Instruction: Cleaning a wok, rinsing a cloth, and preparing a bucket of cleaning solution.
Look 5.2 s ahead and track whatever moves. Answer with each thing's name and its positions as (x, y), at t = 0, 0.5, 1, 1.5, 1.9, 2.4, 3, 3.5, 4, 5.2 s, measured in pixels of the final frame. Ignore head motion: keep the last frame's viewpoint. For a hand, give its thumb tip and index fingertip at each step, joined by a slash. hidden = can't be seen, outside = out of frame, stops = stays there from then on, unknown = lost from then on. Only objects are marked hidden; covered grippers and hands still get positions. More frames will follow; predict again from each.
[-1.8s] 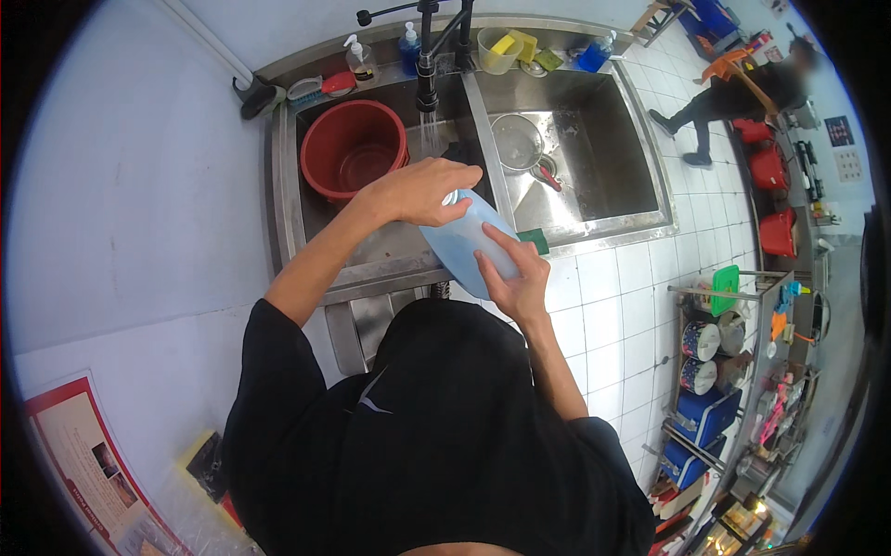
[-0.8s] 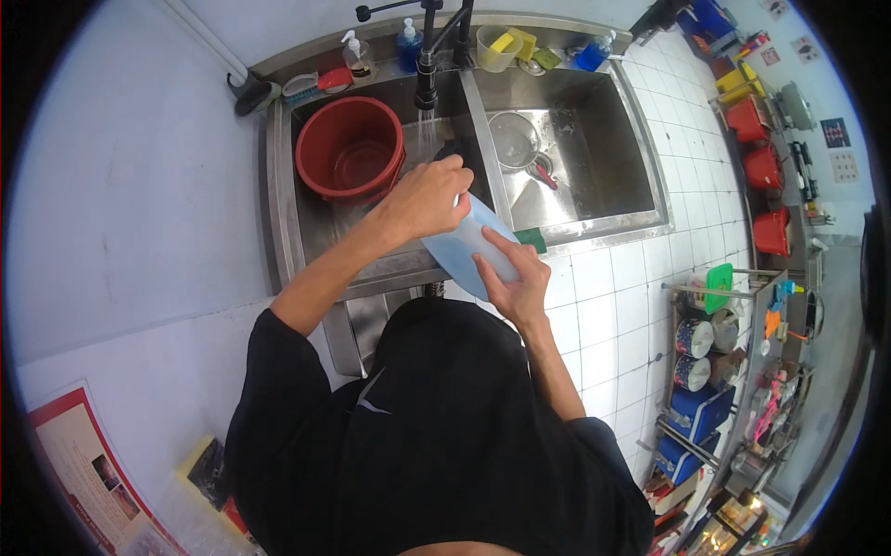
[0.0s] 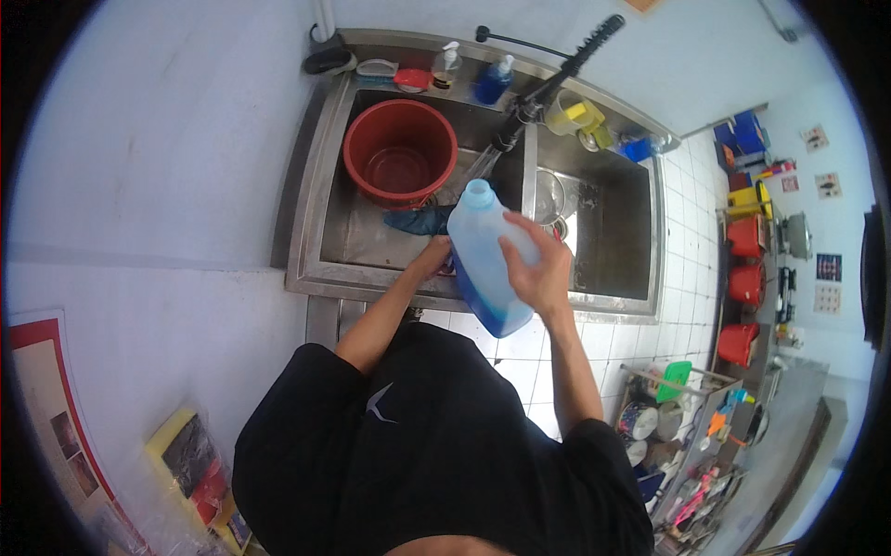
large jug of blue detergent: (490, 261) (495, 223) (503, 226) (501, 222) (498, 223) (488, 214) (533, 288) (549, 306) (550, 299) (578, 348)
white screw cap: (482, 264) (469, 270) (472, 275) (466, 268) (463, 262) (486, 247) (532, 217) hidden hidden (592, 309)
left hand: (459, 239)/(466, 246) (476, 240)/(485, 244) (479, 246)/(489, 252) (476, 239)/(485, 245) (470, 233)/(480, 237) (443, 195)/(448, 202) (537, 222)/(542, 215) (551, 253)/(554, 243) (555, 250)/(554, 243) (616, 297)/(634, 262)
right hand: (508, 242)/(511, 218) (440, 133)/(441, 131) (448, 132)/(458, 128) (451, 125)/(463, 122) (458, 128)/(460, 122) (510, 185)/(513, 163) (546, 305)/(554, 300) (543, 319)/(552, 315) (536, 317)/(544, 314) (567, 371)/(574, 371)

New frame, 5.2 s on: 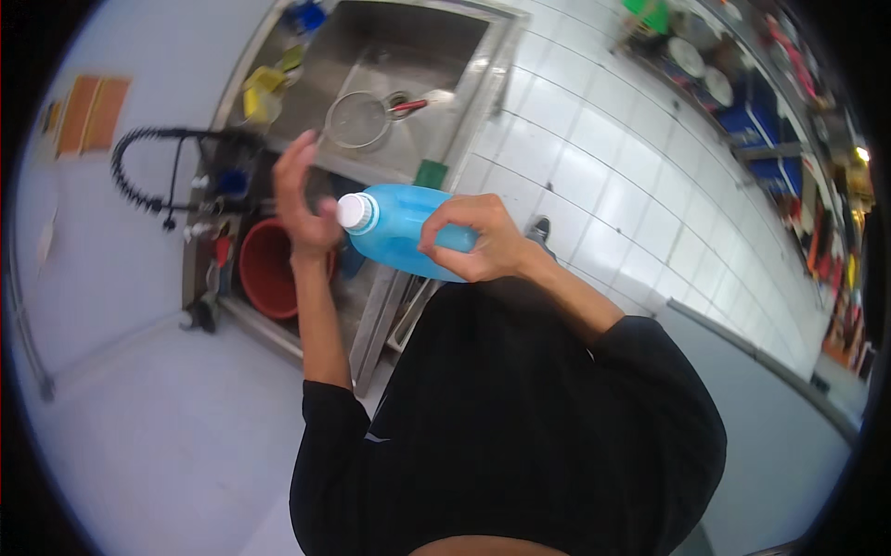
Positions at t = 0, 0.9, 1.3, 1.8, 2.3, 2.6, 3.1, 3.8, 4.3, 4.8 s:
large jug of blue detergent: (406, 231) (561, 198) (487, 153) hidden hidden hidden hidden hidden hidden hidden
white screw cap: (352, 211) (540, 192) (468, 154) hidden hidden hidden hidden hidden hidden hidden
red plastic bucket: (276, 267) (276, 267) (276, 267) (276, 267) (276, 267) (283, 264) (287, 237) stops
black spring faucet sprayer: (223, 208) (223, 208) (223, 208) (223, 208) (223, 208) (223, 208) (229, 234) (227, 224) (239, 224) (237, 232)
left hand: (330, 189)/(310, 141) (425, 106)/(422, 106) (432, 99)/(429, 102) (460, 100)/(451, 98) (336, 228)/(337, 230) (314, 290)/(309, 312) (320, 261)/(309, 277) (284, 237)/(289, 226) (281, 216)/(282, 209) (277, 231)/(282, 224)
right hand: (438, 248)/(435, 244) (548, 210)/(553, 205) (487, 169)/(487, 165) (494, 181)/(494, 182) (583, 175)/(585, 179) (245, 203)/(234, 180) (212, 226)/(213, 221) (217, 224)/(218, 220) (224, 220)/(225, 217) (221, 228)/(222, 225)

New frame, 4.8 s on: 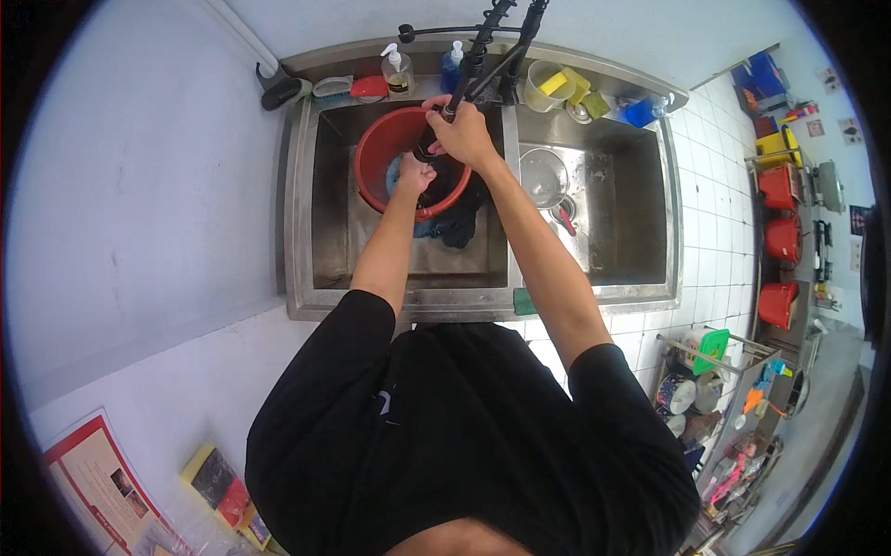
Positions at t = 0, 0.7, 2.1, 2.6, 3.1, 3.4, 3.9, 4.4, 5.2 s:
red plastic bucket: (412, 164) (412, 164) (412, 164) (412, 164) (412, 164) (412, 164) (412, 164) (417, 165) (428, 173)
black spring faucet sprayer: (432, 138) (429, 142) (437, 141) (445, 135) (462, 130) (451, 133) (433, 133) (444, 135) (437, 125)
left hand: (414, 146)/(425, 151) (417, 151)/(415, 163) (421, 147)/(431, 140) (404, 142)/(417, 136) (470, 131)/(469, 114) (460, 134)/(460, 117) (442, 128)/(442, 105) (386, 201)/(378, 201) (387, 196)/(378, 188)
right hand: (432, 116)/(431, 111) (433, 118)/(429, 114) (437, 119)/(435, 115) (435, 122)/(436, 115) (460, 146)/(441, 133) (426, 150)/(422, 157) (451, 152)/(446, 148) (448, 99)/(446, 107) (464, 101)/(452, 101)

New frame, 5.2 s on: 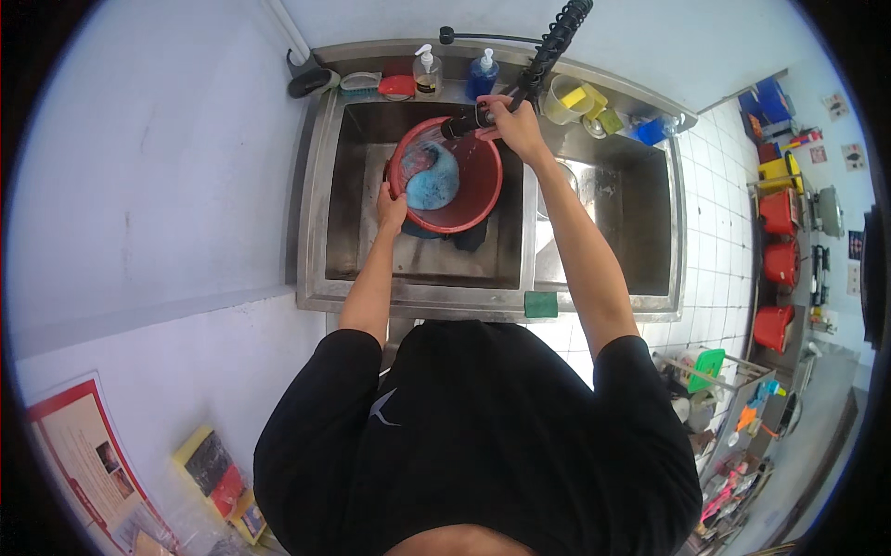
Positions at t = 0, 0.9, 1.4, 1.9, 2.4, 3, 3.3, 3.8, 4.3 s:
red plastic bucket: (445, 174) (445, 170) (443, 163) (426, 163) stops
black spring faucet sprayer: (465, 124) (486, 129) (488, 142) (479, 137) (484, 133) (476, 135) (465, 136) stops
left hand: (404, 193)/(395, 185) (407, 196)/(400, 190) (400, 191)/(393, 183) (390, 203)/(387, 204) (401, 217)/(401, 216) (404, 204)/(408, 208) stops
right hand: (494, 104)/(481, 103) (502, 113)/(495, 114) (494, 111)/(494, 125) (485, 105)/(488, 117) (484, 125)/(488, 100) (477, 129)/(481, 107) stops

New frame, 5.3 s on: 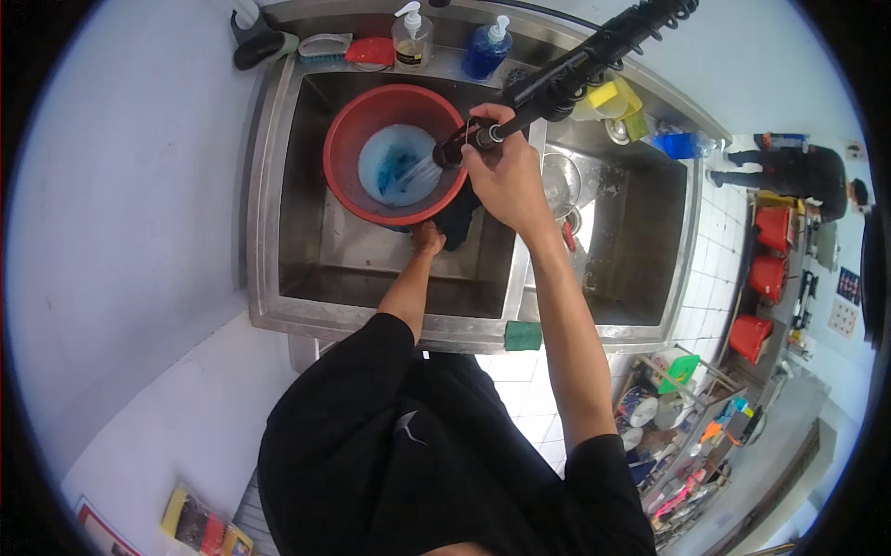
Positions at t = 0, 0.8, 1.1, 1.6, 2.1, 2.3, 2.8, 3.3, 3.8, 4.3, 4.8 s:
black spring faucet sprayer: (461, 146) (453, 152) (477, 212) (457, 209) (488, 211) (485, 212) (485, 214) (474, 214) (475, 215) (477, 180) (485, 149)
blue cloth: (415, 229) (428, 286) (426, 283) (399, 258) (427, 267) (441, 274) (446, 274) (448, 280) (458, 300) (474, 275) (496, 246)
left hand: (439, 233)/(434, 228) (391, 231)/(401, 232) (416, 234)/(427, 239) (361, 228)/(365, 232) (385, 226)/(384, 224) (399, 229)/(406, 229) (405, 226)/(418, 228) (395, 228)/(410, 228) (381, 231)/(394, 225) (409, 193)/(417, 187) (426, 172)/(443, 172)
right hand: (470, 147)/(477, 114) (463, 139)/(469, 106) (492, 191)/(491, 155) (464, 189)/(467, 150) (490, 191)/(493, 153) (489, 191)/(491, 153) (487, 193)/(491, 153) (476, 194)/(480, 152) (478, 193)/(481, 150) (528, 168)/(491, 162) (475, 170)/(465, 159)

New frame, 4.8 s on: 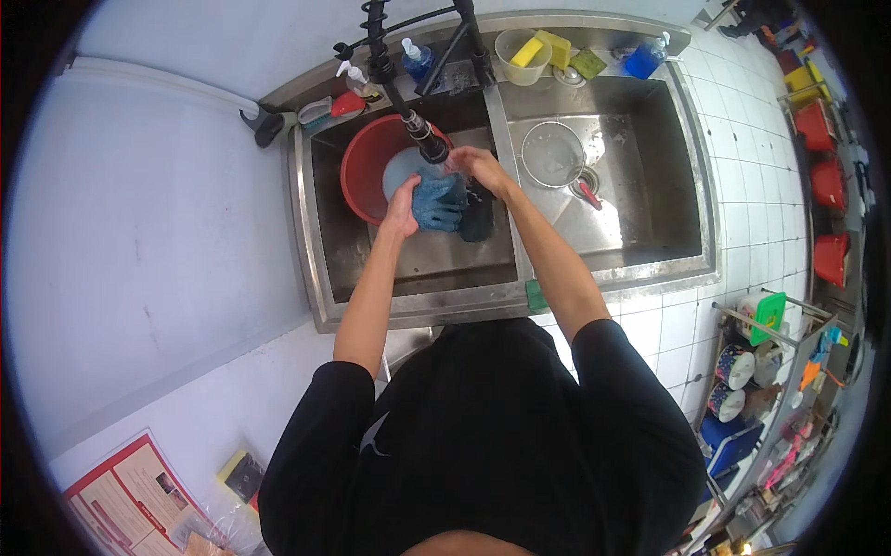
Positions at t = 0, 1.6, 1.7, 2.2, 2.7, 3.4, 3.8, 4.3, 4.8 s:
black spring faucet sprayer: (427, 142) (427, 142) (427, 142) (427, 142) (415, 138) (639, 113) (582, 123) (536, 123) (536, 123)
blue cloth: (436, 202) (442, 162) (441, 162) (450, 167) (435, 220) (432, 221) (513, 180) (578, 191) (623, 165)
left hand: (418, 177)/(433, 173) (390, 162)/(394, 154) (392, 165)/(396, 156) (405, 174)/(407, 166) (405, 201)/(410, 190) (375, 207)/(383, 192) (412, 150)/(430, 120) (528, 163)/(539, 160) (537, 134)/(551, 132)
right hand: (457, 163)/(447, 157) (455, 118)/(453, 120) (454, 116)/(452, 117) (458, 124)/(451, 120) (416, 132)/(430, 102) (631, 93)/(626, 82) (588, 114)/(571, 102) (616, 185)/(607, 189) (678, 158)/(670, 153)

